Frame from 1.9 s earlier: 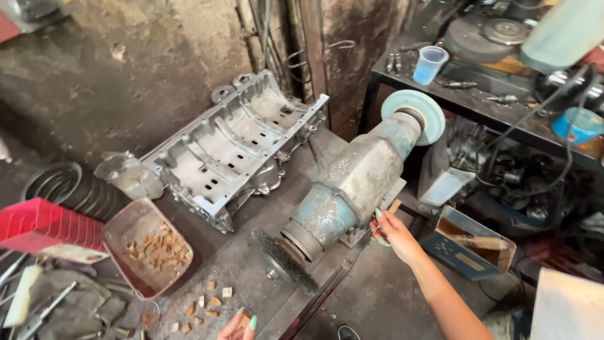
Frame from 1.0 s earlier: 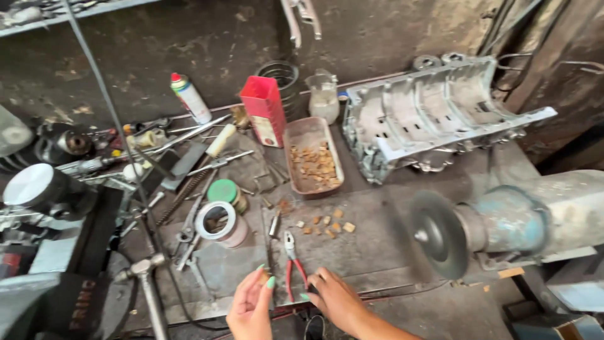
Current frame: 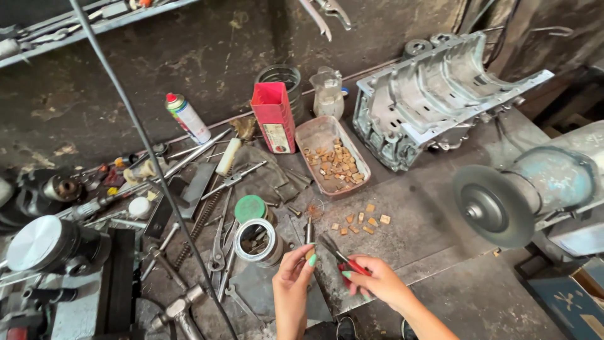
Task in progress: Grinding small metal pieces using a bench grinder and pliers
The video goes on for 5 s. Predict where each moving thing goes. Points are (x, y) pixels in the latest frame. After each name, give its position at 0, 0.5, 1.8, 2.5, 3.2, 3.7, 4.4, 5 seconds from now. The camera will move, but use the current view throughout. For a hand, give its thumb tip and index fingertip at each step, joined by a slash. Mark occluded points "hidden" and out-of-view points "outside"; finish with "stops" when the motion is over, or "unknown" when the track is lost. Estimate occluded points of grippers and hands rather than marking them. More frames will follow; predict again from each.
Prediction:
red-handled pliers: (342, 259) (357, 273) (352, 274) (362, 276) (437, 267) (454, 271) (535, 287) (528, 292)
small rusty square metal piece: (311, 250) (339, 249) (342, 248) (348, 248) (403, 235) (417, 246) (503, 254) (496, 261)
left hand: (314, 259)/(312, 246) (341, 254)/(342, 241) (344, 254)/(345, 242) (357, 258)/(353, 235) (413, 253)/(421, 255) (451, 275)/(454, 260) (425, 318)/(430, 306) (446, 320)/(448, 307)
right hand: (346, 275)/(344, 275) (365, 298)/(346, 279) (358, 294)/(345, 294) (363, 291)/(350, 289) (416, 282)/(425, 264) (435, 316)/(431, 269) (507, 321)/(547, 301) (501, 322)/(541, 306)

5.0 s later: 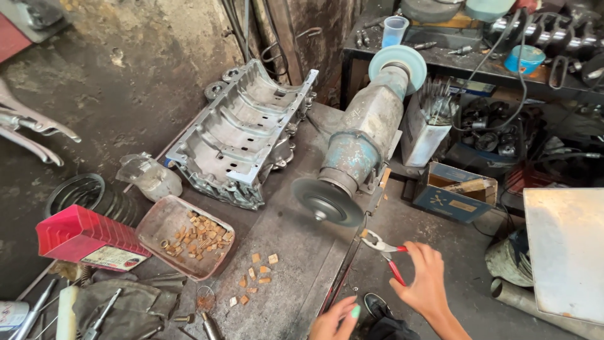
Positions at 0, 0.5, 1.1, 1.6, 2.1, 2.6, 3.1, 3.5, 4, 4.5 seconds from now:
red-handled pliers: (386, 250) (443, 262) (399, 248) (395, 250) (386, 254) (384, 247) stops
small rusty square metal piece: (363, 233) (419, 266) (375, 240) (374, 237) (365, 240) (363, 233) (361, 233) stops
left hand: (359, 314)/(356, 297) (454, 260)/(457, 251) (408, 239)/(403, 241) (406, 247)/(402, 248) (408, 245)/(388, 240) (403, 246)/(392, 245) stops
right hand: (394, 278)/(405, 246) (450, 263)/(455, 263) (413, 275)/(416, 248) (409, 278)/(388, 252) (404, 277)/(390, 261) (402, 274)/(391, 267) (399, 273)/(380, 256) (399, 272)/(391, 266) (401, 272)/(397, 268) (400, 270)/(388, 266)

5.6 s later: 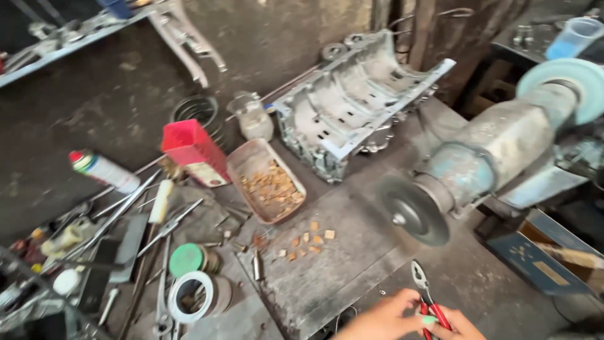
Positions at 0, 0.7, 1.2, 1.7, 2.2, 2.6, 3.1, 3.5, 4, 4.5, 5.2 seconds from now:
red-handled pliers: (426, 295) (381, 296) (383, 302) (396, 300) (417, 298) (421, 305) (417, 305) (416, 306) (413, 308) (418, 307) (437, 298)
small rusty square metal piece: hidden hidden hidden hidden (368, 253) (411, 278) (404, 285) (402, 286) (399, 283) (402, 284) (428, 276)
left hand: (426, 318)/(418, 304) (225, 233)/(226, 228) (224, 235)/(225, 231) (220, 232)/(221, 230) (372, 266)/(372, 253) (413, 286)/(413, 276) (407, 291)/(410, 281) (408, 294)/(409, 283) (406, 292)/(407, 283) (411, 302)/(410, 269) (448, 299)/(449, 292)
right hand: (426, 323)/(423, 310) (386, 318)/(369, 298) (386, 329)/(370, 295) (401, 329)/(383, 296) (422, 322)/(402, 293) (431, 326)/(402, 289) (419, 319)/(398, 293) (413, 317)/(396, 300) (411, 320)/(397, 306) (416, 320)/(406, 318) (426, 323)/(430, 295)

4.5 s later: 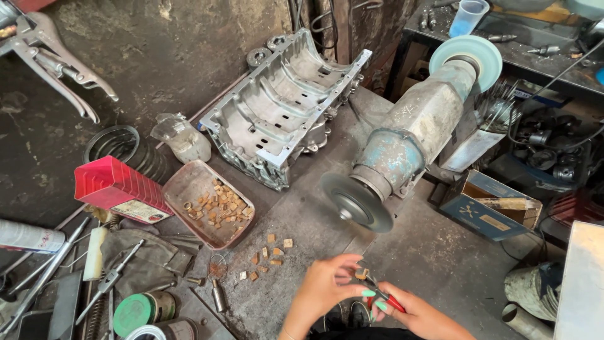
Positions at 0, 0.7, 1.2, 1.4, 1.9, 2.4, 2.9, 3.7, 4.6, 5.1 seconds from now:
red-handled pliers: (379, 292) (397, 278) (404, 265) (403, 265) (406, 262) (404, 261) (402, 259) (400, 261) (397, 260) (403, 260)
small rusty square metal piece: (361, 274) (386, 258) (390, 244) (388, 242) (389, 237) (386, 236) (385, 237) (380, 239) (376, 239) (386, 238)
left hand: (370, 291)/(364, 258) (405, 277)/(405, 269) (411, 262)/(412, 255) (428, 268)/(406, 250) (422, 267)/(406, 261) stops
right hand: (379, 305)/(371, 306) (391, 304)/(391, 276) (411, 302)/(391, 284) (409, 295)/(389, 270) (411, 286)/(393, 272) (415, 288)/(394, 258) (415, 287)/(393, 257) (415, 287)/(394, 266) stops

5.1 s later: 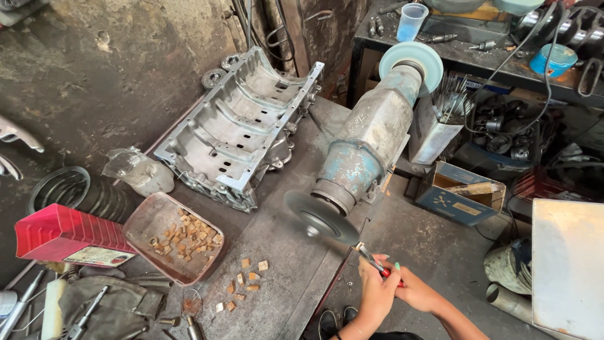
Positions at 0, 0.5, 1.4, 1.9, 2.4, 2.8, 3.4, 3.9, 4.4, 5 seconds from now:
red-handled pliers: (377, 265) (375, 264) (383, 251) (382, 249) (372, 265) (372, 266) (384, 256) (380, 255) stops
small rusty square metal piece: (359, 246) (349, 249) hidden hidden (342, 255) (345, 254) hidden hidden hidden hidden
left hand: (394, 269)/(382, 262) (394, 264)/(383, 246) (399, 253)/(403, 267) (399, 252)/(402, 266) (395, 264)/(403, 275) (391, 261)/(395, 250) (397, 244)/(408, 239) (392, 243)/(404, 238) stops
right hand: (391, 290)/(369, 273) (391, 280)/(376, 255) (400, 264)/(403, 237) (398, 263)/(403, 236) (393, 281)/(389, 251) (387, 283)/(393, 255) (399, 271)/(407, 245) (393, 270)/(404, 243) (390, 266)/(402, 241) (391, 270)/(399, 244)

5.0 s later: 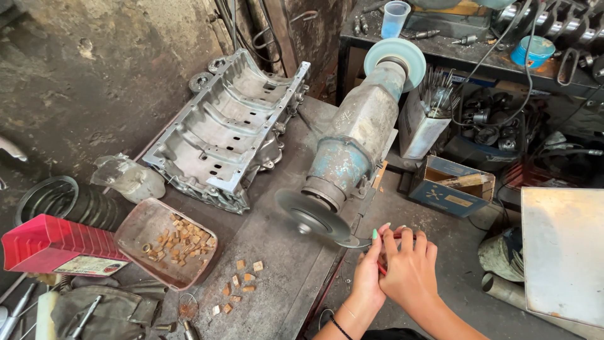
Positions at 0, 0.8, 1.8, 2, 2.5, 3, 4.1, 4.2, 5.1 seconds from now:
red-handled pliers: (366, 245) (364, 247) (354, 264) (351, 262) (351, 260) (346, 262) (352, 261) (358, 260) (346, 263)
left hand: (377, 232)/(389, 225) (375, 235)/(387, 227) (366, 271)/(371, 284) (360, 269)/(373, 276) (357, 268)/(369, 279) (355, 271)/(364, 281) (359, 271)/(372, 277) (361, 271)/(374, 276) (362, 285)/(356, 280)
right hand: (381, 260)/(388, 234) (381, 260)/(385, 233) (376, 303)/(350, 310) (371, 301)/(348, 310) (364, 298)/(342, 300) (357, 304)/(335, 308) (366, 297)/(344, 300) (372, 296)/(352, 303) (351, 299)/(333, 288)

